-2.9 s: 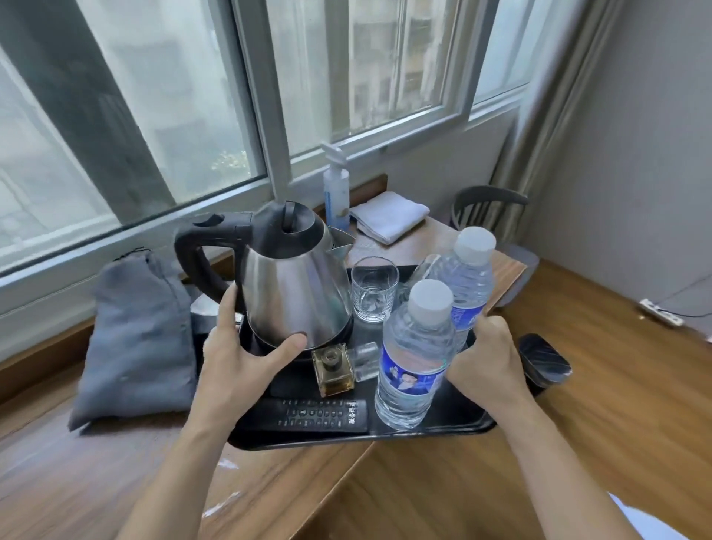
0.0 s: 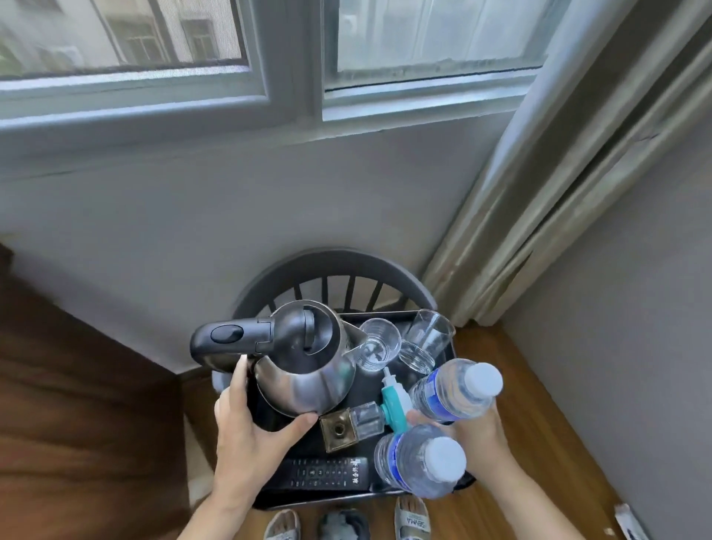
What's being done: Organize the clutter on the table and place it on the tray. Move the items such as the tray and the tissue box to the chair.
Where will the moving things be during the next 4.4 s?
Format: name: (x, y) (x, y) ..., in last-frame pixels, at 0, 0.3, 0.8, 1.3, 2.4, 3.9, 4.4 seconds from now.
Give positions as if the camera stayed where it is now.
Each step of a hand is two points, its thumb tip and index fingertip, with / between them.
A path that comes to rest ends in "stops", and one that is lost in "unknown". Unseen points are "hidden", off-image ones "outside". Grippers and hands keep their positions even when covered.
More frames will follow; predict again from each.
black tray with kettle, bottles and glasses: (356, 410) (359, 401) (346, 381) (338, 375) (335, 376) (298, 385) (298, 385)
left hand: (315, 424)/(252, 355) (327, 419)/(273, 370) (324, 394)/(283, 367) (316, 387)/(275, 364) (314, 393)/(269, 373) outside unknown
right hand: (410, 416)/(441, 390) (403, 406)/(424, 383) (382, 390)/(398, 362) (370, 381)/(387, 357) (372, 382)/(384, 363) outside unknown

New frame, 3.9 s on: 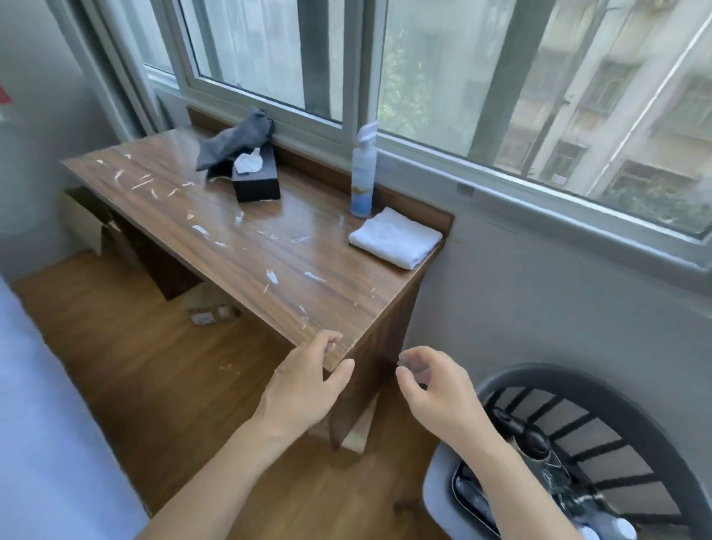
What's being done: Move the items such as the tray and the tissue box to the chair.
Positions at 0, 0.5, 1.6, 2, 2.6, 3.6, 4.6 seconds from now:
gray drawstring pouch: (236, 141) (236, 141) (236, 141) (235, 135) (246, 163) (231, 164) (268, 170)
black tissue box: (255, 174) (255, 174) (255, 174) (253, 168) (261, 178) (255, 172) (290, 212)
left hand: (350, 357)/(341, 331) (194, 307)/(195, 290) (183, 171)/(185, 164) (216, 139)/(213, 129) (247, 142)/(243, 119) (217, 138)/(222, 122) (242, 144)/(258, 123)
right hand: (400, 369)/(397, 357) (251, 298)/(252, 295) (218, 171)/(228, 170) (220, 163)/(244, 156) (224, 173)/(251, 159) (220, 167)/(246, 153) (238, 200)/(279, 191)

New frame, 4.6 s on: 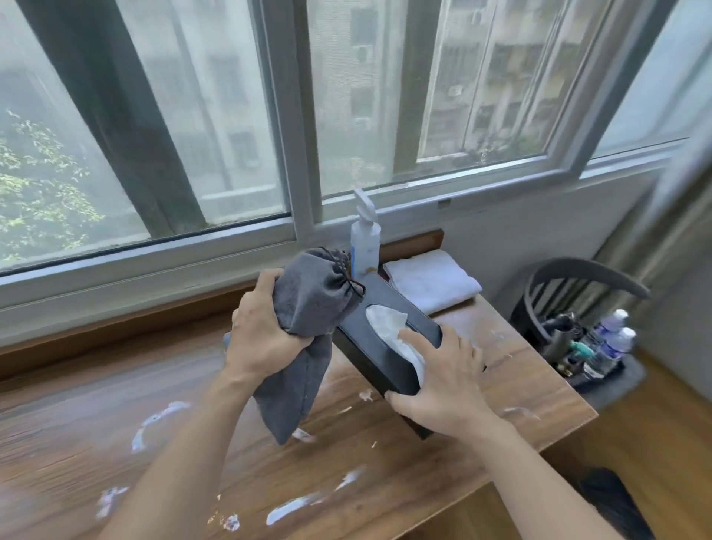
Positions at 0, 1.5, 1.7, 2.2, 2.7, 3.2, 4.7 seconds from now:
gray drawstring pouch: (298, 334) (660, 252) (657, 238) (624, 253) (594, 274) (581, 289) (575, 293)
black tissue box: (392, 347) outside outside outside (705, 242) (695, 252) (642, 322)
left hand: (322, 329)/(295, 285) (654, 254)/(630, 227) (653, 243)/(632, 222) (621, 260)/(598, 247) (593, 281)/(568, 274) (582, 299)/(557, 291) (610, 334)/(586, 349)
right hand: (388, 395)/(403, 336) outside outside outside outside/(700, 252) (701, 282)/(689, 262) (678, 354)/(634, 324)

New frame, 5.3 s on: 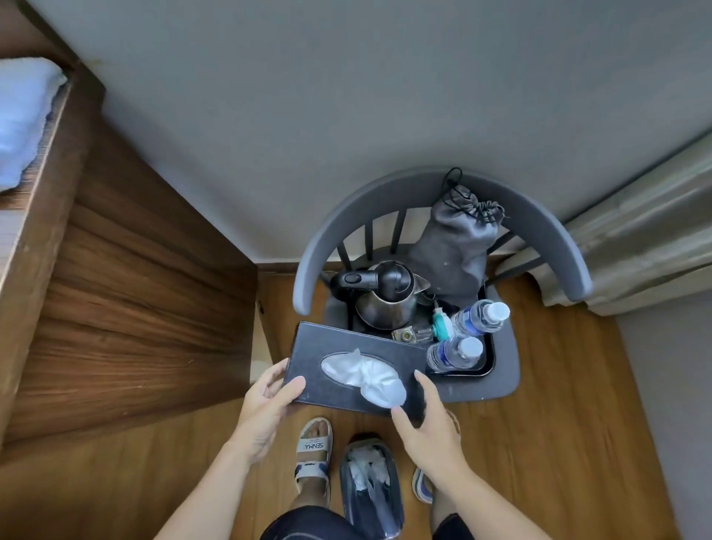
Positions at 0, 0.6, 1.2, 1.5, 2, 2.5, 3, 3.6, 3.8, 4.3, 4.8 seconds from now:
black tissue box: (358, 373) (348, 365) (350, 367) (368, 362) (366, 372) (369, 366) (372, 365) (366, 355) stops
left hand: (311, 381)/(294, 364) (304, 377)/(298, 366) (308, 384)/(300, 365) (322, 373)/(313, 356) (321, 361)/(320, 346) (334, 352)/(318, 334) (335, 362)/(322, 325) (330, 365)/(323, 341) (322, 361)/(319, 333) (220, 384)/(223, 338) outside
right hand: (396, 406)/(417, 369) (384, 395)/(392, 357) (383, 392)/(395, 360) (400, 395)/(415, 364) (383, 418)/(398, 388) (389, 410)/(406, 393) (393, 399)/(408, 381) (383, 371)/(387, 356) (367, 366)/(372, 350) (294, 389)/(297, 368) outside/(76, 517)

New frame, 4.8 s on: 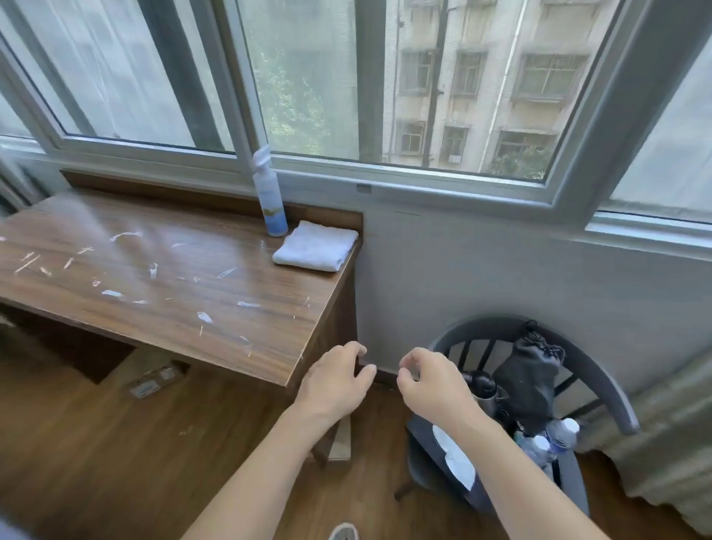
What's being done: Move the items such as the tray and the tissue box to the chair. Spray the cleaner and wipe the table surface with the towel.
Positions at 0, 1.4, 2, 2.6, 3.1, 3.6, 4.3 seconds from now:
spray cleaner bottle: (268, 194) (268, 194) (268, 194) (260, 184) (197, 216) stops
white towel: (316, 246) (316, 246) (316, 246) (316, 246) (318, 250) (316, 251) (318, 263)
left hand: (373, 360)/(366, 342) (217, 228)/(220, 219) (245, 181)/(242, 163) (262, 173)/(257, 158) (203, 197)/(207, 183) (204, 200)/(200, 186) (207, 197)/(198, 180)
right hand: (402, 366)/(400, 361) (238, 230)/(241, 229) (240, 209)/(248, 208) (249, 224)/(261, 220) (283, 254)/(298, 231) (274, 253)/(302, 227) (277, 249)/(304, 234)

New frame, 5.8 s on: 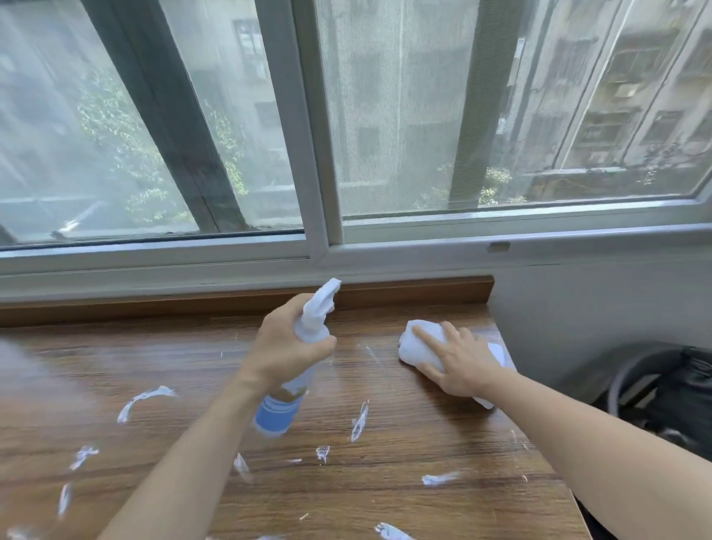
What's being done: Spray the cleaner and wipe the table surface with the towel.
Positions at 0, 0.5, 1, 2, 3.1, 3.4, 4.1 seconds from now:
spray cleaner bottle: (296, 362) (292, 413) (300, 424) (309, 450) (266, 417) (229, 393) (253, 350)
white towel: (451, 359) (447, 358) (449, 358) (447, 358) (400, 334) (396, 370) (403, 398)
left hand: (330, 341)/(333, 309) (339, 383)/(333, 363) (340, 389)/(334, 378) (342, 398)/(336, 385) (292, 377)/(286, 353) (255, 361)/(254, 334) (275, 336)/(267, 306)
right hand: (418, 360)/(417, 325) (419, 360)/(418, 325) (419, 359)/(418, 325) (418, 360)/(417, 323) (374, 328)/(374, 306) (376, 378)/(366, 357) (384, 405)/(380, 375)

